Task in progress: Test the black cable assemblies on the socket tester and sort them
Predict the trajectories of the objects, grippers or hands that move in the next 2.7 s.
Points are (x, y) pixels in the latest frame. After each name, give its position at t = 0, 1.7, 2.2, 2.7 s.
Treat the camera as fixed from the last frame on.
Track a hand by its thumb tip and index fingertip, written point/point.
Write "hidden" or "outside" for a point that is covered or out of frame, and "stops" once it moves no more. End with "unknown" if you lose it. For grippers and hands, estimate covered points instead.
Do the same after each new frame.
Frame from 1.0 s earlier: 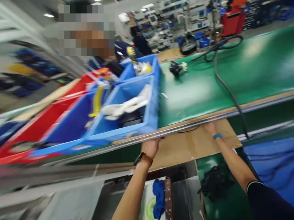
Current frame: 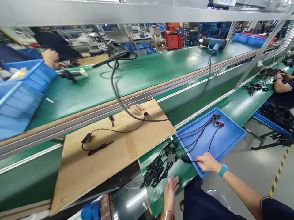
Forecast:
black cable assembly with inline box: (189, 159) outside outside outside
right hand: (199, 162)/(195, 163) outside outside outside

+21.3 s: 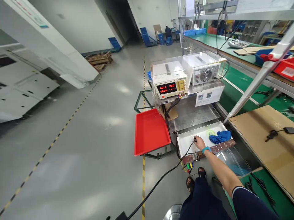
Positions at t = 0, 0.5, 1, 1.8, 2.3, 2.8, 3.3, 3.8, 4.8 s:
black cable assembly with inline box: (147, 196) (149, 197) (185, 148) (185, 161) (183, 159) (184, 158) (183, 161) (182, 159) (179, 157)
right hand: (196, 142)/(194, 139) (193, 140)/(193, 138) (193, 146)/(190, 152) (193, 161)/(196, 168) unknown

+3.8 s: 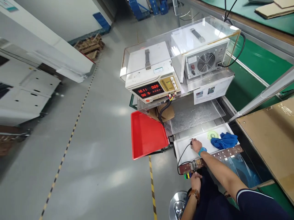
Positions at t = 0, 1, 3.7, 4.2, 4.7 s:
black cable assembly with inline box: (179, 167) (176, 164) (174, 170) (279, 124) outside

